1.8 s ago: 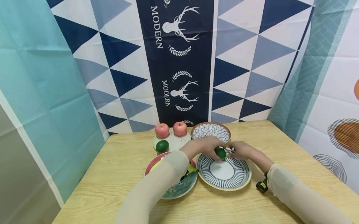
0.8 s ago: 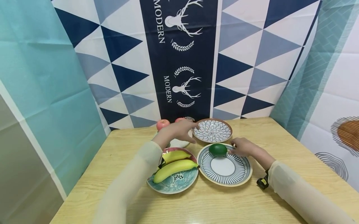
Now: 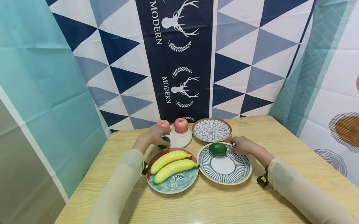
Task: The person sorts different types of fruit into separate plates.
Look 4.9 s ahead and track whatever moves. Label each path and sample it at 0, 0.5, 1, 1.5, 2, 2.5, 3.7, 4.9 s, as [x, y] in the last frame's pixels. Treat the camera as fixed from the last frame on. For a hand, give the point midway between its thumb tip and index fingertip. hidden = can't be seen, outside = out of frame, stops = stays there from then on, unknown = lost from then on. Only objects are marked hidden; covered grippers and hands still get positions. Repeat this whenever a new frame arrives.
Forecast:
green avocado: [164, 142] [164, 142] [164, 141] [166, 141] [172, 134] [191, 136] [223, 158] [223, 165]
left hand: [175, 140] [175, 142] [176, 144] [176, 142] [184, 138] [203, 140] [234, 162] [237, 170]

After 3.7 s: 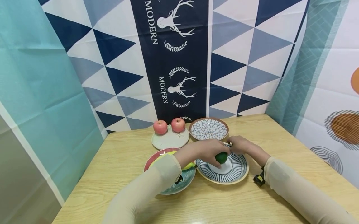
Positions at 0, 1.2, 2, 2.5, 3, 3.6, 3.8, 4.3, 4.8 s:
green avocado: [220, 157] [221, 165] stops
left hand: [231, 162] [234, 170] [210, 127] [192, 120] [188, 122] [187, 124] [187, 124] [188, 126] [189, 128]

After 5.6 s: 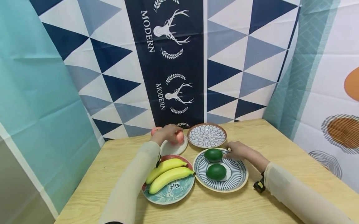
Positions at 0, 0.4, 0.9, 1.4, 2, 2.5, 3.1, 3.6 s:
red apple: [178, 137] [178, 138] [178, 138] [178, 138] [178, 138] [178, 137] [189, 129] [205, 130]
left hand: [186, 137] [186, 137] [186, 137] [186, 137] [186, 138] [186, 137] [197, 129] [213, 131]
right hand: [231, 156] [231, 151] [231, 129] [227, 133] [228, 135] stops

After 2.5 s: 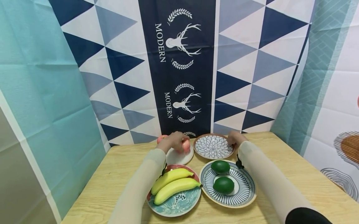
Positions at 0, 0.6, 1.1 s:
red apple: [185, 145] [196, 137] [212, 140]
left hand: [193, 145] [204, 138] [220, 141]

